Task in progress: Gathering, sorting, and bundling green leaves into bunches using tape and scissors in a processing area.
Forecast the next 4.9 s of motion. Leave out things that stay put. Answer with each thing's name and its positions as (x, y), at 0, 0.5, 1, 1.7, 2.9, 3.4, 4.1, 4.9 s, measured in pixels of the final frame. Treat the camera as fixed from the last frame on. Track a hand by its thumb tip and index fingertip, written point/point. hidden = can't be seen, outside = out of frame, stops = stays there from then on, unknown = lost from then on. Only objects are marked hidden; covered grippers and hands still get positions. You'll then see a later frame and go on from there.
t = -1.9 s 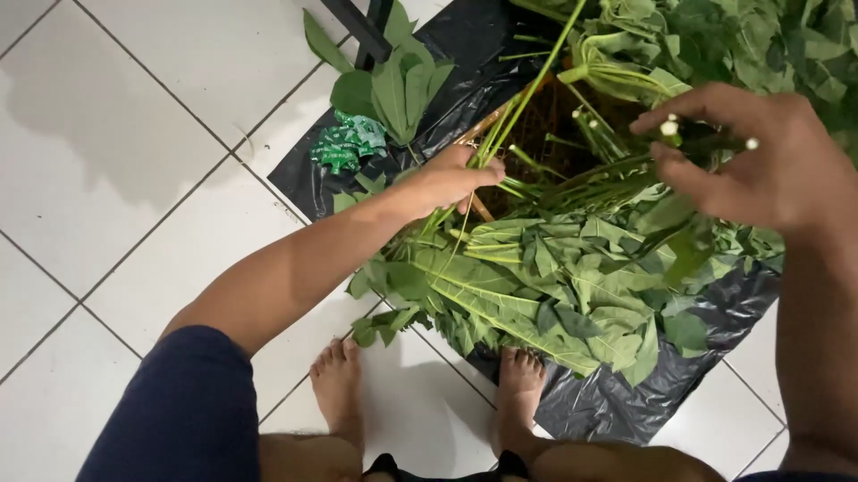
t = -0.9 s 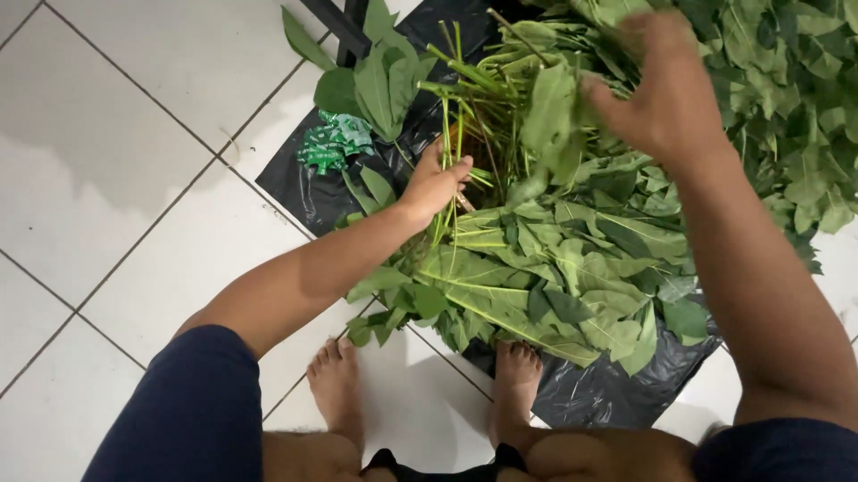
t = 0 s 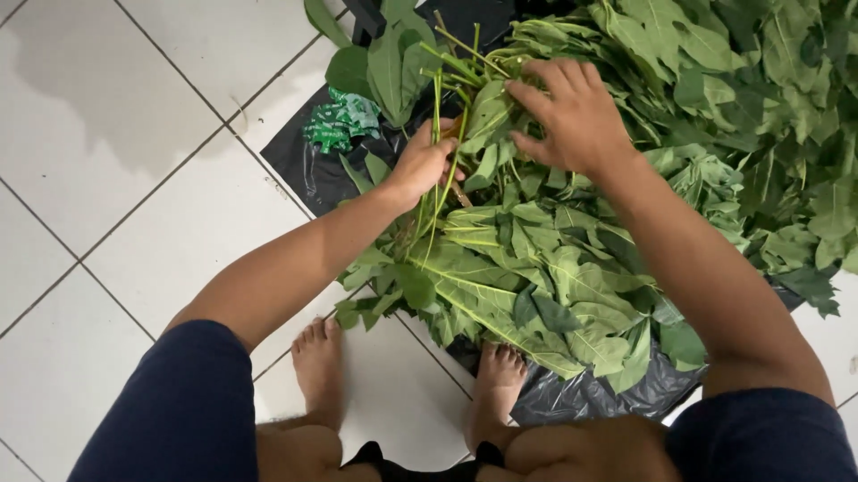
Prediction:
large bunch of long-stemmed cassava leaves: (536, 147) (536, 147) (536, 147) (536, 147) (523, 124) (522, 125) (520, 121) (577, 126)
small bunch of thin leafy stems: (422, 221) (424, 217) (420, 219) (417, 219) (420, 209) (425, 209) (425, 208) (436, 209)
left hand: (450, 140)/(459, 131) (451, 141)/(457, 131) (451, 145)/(457, 138) (450, 146)/(457, 138) (458, 136)/(438, 108) (465, 128)/(449, 105) (472, 139)/(474, 118) (515, 151)/(526, 68)
right hand: (511, 135)/(510, 77) (604, 35)/(610, 22) (688, 7)/(541, 54) (577, 89)/(567, 34) (483, 141)/(531, 63) (475, 148)/(524, 64) (471, 156)/(524, 79) (532, 143)/(583, 79)

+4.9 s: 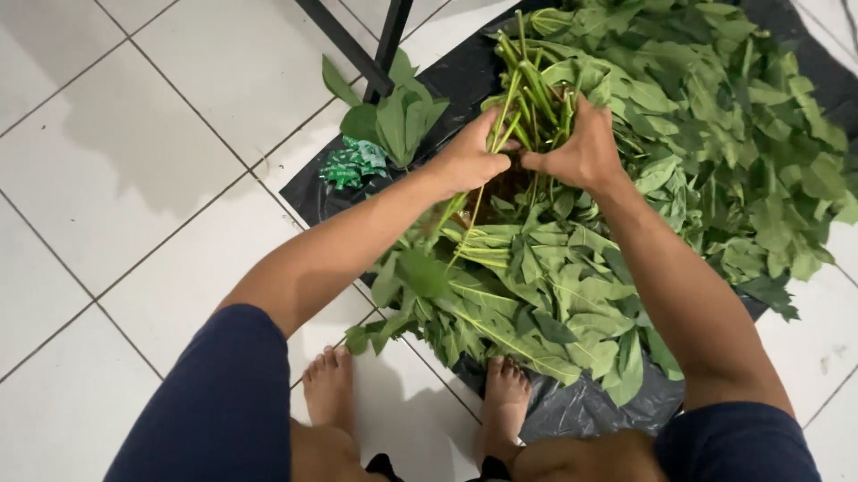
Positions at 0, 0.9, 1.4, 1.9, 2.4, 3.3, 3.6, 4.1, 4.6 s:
large bunch of long-stemmed cassava leaves: (556, 147) (659, 142) (691, 134) (747, 118) hidden hidden hidden hidden hidden
small bunch of thin leafy stems: (449, 214) (440, 236) (368, 187) (316, 60) hidden hidden hidden hidden hidden
left hand: (512, 162)/(515, 103) (494, 196)/(491, 197) (420, 112)/(423, 118) unknown
right hand: (524, 159)/(558, 112) (686, 71)/(824, 31) unknown

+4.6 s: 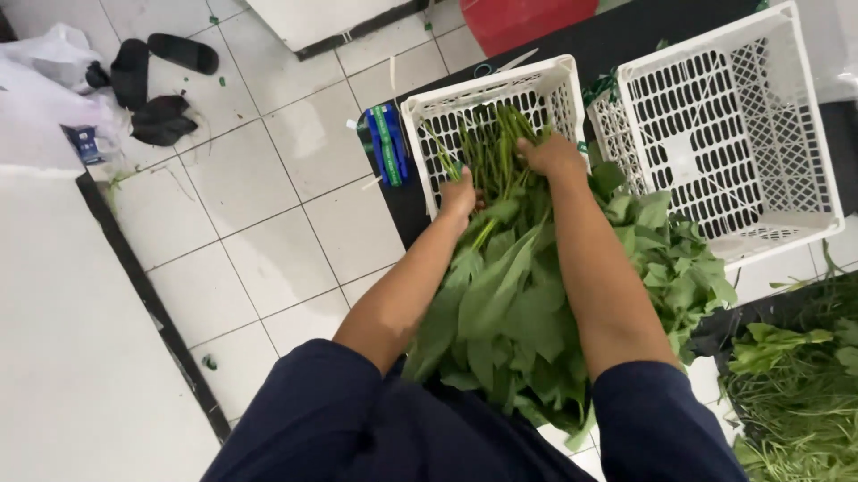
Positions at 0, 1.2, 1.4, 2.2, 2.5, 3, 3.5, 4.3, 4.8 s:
large bunch of long-stemmed cassava leaves: (509, 274) (495, 342) (495, 342) (495, 342) hidden hidden hidden hidden hidden
stack of pale lobed papaya leaves: (513, 381) (513, 381) (513, 381) (513, 381) (513, 354) (505, 370) (577, 387) (559, 348) (559, 348)
loose lobed papaya leaves: hidden hidden hidden hidden hidden (494, 389) (494, 389) (507, 363) (568, 406)
left hand: (465, 165)/(446, 182) (401, 391)/(395, 382) (424, 413)/(412, 409) (474, 343)/(458, 343) (475, 319)/(456, 311) (497, 369)/(494, 352) unknown
right hand: (517, 138)/(546, 162) (492, 466)/(491, 462) outside (529, 380)/(538, 366) (500, 360)/(505, 342) (498, 379)/(517, 356) (579, 401)/(587, 386) (563, 319)/(588, 307) (567, 304)/(590, 296)

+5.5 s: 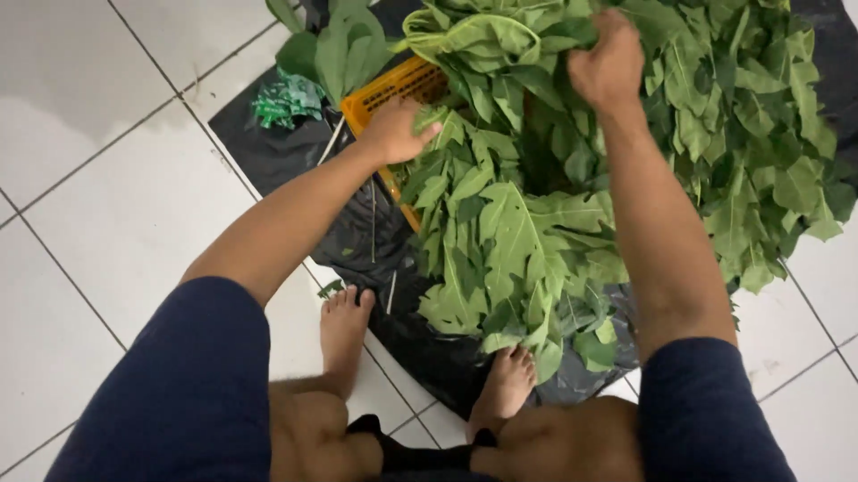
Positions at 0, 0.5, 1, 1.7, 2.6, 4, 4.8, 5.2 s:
loose lobed papaya leaves: (476, 234) (496, 232) (496, 232) (496, 232) hidden hidden hidden hidden
bunch of thick-veined papaya leaves: (516, 54) (517, 48) (542, 65) (755, 80) (515, 202) (585, 197) (497, 234) (497, 234)
small handful of papaya leaves: hidden hidden hidden outside outside outside (576, 15) (658, 19)
left hand: (441, 120)/(414, 112) outside/(415, 8) outside (857, 181)/(855, 8) (502, 115)/(465, 105) (647, 104)/(623, 82) (469, 155)/(449, 106) (463, 133)/(448, 100)
right hand: (580, 53)/(585, 25) (568, 108)/(563, 97) outside/(582, 4) (797, 91)/(826, 40) (530, 138)/(576, 112) (667, 103)/(650, 113) (559, 59)/(598, 10) (676, 7)/outside

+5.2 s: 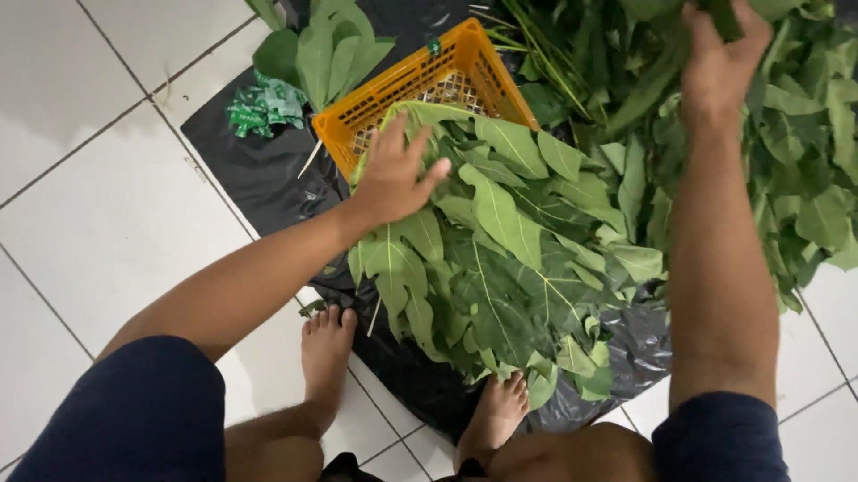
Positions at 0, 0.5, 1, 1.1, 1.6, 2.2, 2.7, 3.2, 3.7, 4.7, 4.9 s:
small handful of papaya leaves: (677, 33) (529, 130) (448, 210) (446, 220) (446, 220) (446, 220) (446, 220) (446, 220) hidden hidden hidden
large bundle of papaya leaves: (791, 114) (791, 114) (791, 114) (791, 114) (791, 114) outside outside outside (584, 458) (558, 346) (501, 356)
handful of broad papaya leaves: hidden hidden hidden hidden hidden hidden hidden hidden (685, 220) (651, 213) (726, 216)
left hand: (448, 165)/(434, 123) (459, 48)/(499, 33) (461, 134)/(391, 75) (478, 116)/(415, 59) (474, 123)/(444, 86) (482, 117)/(463, 83) (541, 112)/(526, 88) (582, 63)/(572, 88) (406, 130)/(375, 141) (486, 187)/(486, 137) (479, 180)/(480, 136)
right hand: (698, 23)/(728, 13) (528, 231)/(549, 251) (656, 93)/(691, 82) (640, 54)/(716, 27) (619, 24)/outside (700, 54)/(764, 18) (804, 49)/(854, 20) outside (510, 318)/(577, 220) (613, 208)/(636, 173) (720, 213)/(769, 169)

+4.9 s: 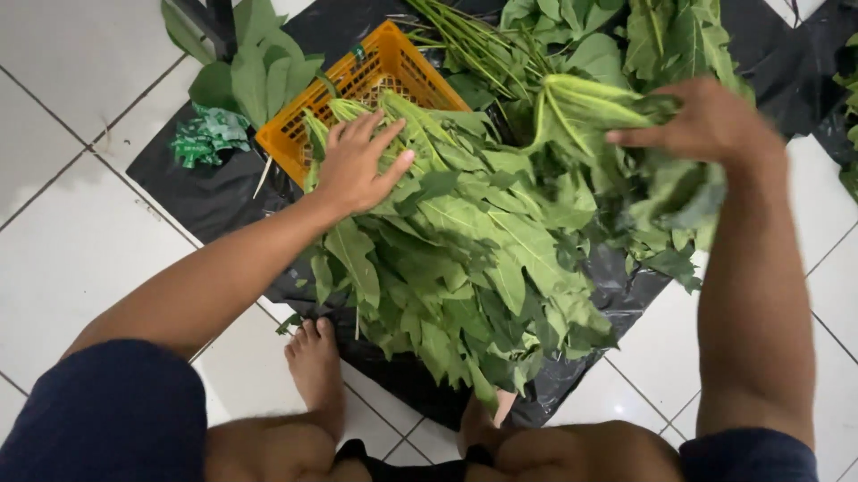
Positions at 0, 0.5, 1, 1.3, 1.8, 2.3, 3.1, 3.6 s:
handful of broad papaya leaves: (630, 147) (691, 180) (761, 218) (475, 194) (504, 191) (497, 196) (497, 196) hidden
bunch of dark and pale papaya leaves: (684, 54) (684, 54) (684, 54) (684, 54) (684, 54) (734, 79) outside (520, 201)
left hand: (408, 152)/(405, 118) (406, 145)/(401, 118) (407, 146)/(404, 119) (350, 107)/(338, 48) (453, 145)/(440, 119) (439, 171)/(428, 128) (433, 176)/(431, 129) (394, 171)/(370, 176)

